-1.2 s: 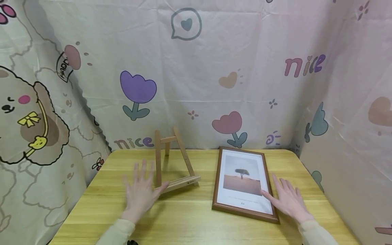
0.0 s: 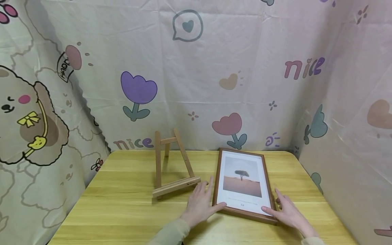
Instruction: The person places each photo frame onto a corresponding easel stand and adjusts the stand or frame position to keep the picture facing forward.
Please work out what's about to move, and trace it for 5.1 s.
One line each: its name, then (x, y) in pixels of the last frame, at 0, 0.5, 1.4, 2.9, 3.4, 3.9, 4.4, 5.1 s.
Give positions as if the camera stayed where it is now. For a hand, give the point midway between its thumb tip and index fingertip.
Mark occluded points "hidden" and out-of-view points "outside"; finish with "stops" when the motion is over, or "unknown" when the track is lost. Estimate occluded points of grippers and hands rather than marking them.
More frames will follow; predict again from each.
brown wooden photo frame with tree picture: (243, 182) (243, 183) (242, 183) (242, 181) (243, 180) (243, 178) (243, 174) (243, 166)
right hand: (268, 200) (267, 205) (264, 208) (264, 207) (263, 205) (265, 204) (266, 202) (265, 196)

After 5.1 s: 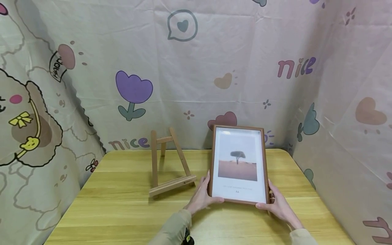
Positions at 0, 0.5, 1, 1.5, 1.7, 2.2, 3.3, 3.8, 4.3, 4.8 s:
brown wooden photo frame with tree picture: (238, 164) (238, 160) (236, 156) (232, 150) (229, 147) (220, 142) (195, 139) (184, 137) (174, 137) (168, 138)
left hand: (212, 187) (212, 184) (210, 181) (205, 177) (202, 175) (194, 172) (171, 171) (160, 170) (151, 172) (146, 173)
right hand: (260, 193) (261, 190) (258, 186) (253, 180) (250, 176) (242, 170) (220, 162) (209, 159) (200, 158) (195, 158)

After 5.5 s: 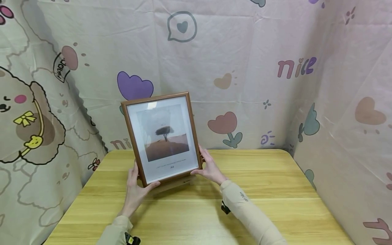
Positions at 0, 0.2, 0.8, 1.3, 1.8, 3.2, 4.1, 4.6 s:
left hand: (141, 173) (142, 173) (141, 174) (141, 175) (141, 177) (141, 180) stops

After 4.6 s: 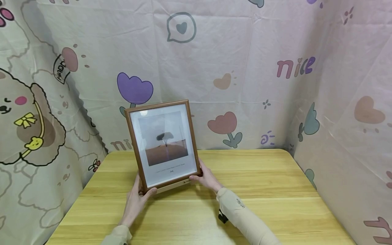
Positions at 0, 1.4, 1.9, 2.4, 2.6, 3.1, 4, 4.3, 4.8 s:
brown wooden photo frame with tree picture: (165, 146) (167, 145) (170, 145) (173, 144) (175, 144) (178, 143) (184, 142) (187, 142) (191, 141)
small light wooden easel stand: (173, 186) (174, 186) (176, 185) (178, 185) (180, 184) (182, 184) (187, 183) (189, 183) (193, 183)
left hand: (142, 181) (142, 180) (145, 178) (148, 177) (149, 177) (152, 176) (158, 174) (161, 174) (164, 173)
right hand: (189, 166) (191, 167) (193, 167) (196, 167) (197, 168) (200, 168) (206, 168) (208, 169) (211, 169)

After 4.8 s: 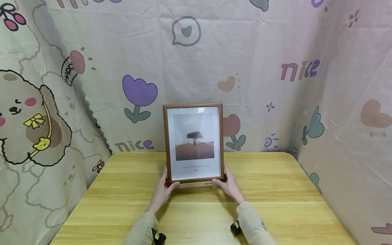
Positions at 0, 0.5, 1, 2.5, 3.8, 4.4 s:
brown wooden photo frame with tree picture: (194, 143) (197, 143) (200, 143) stops

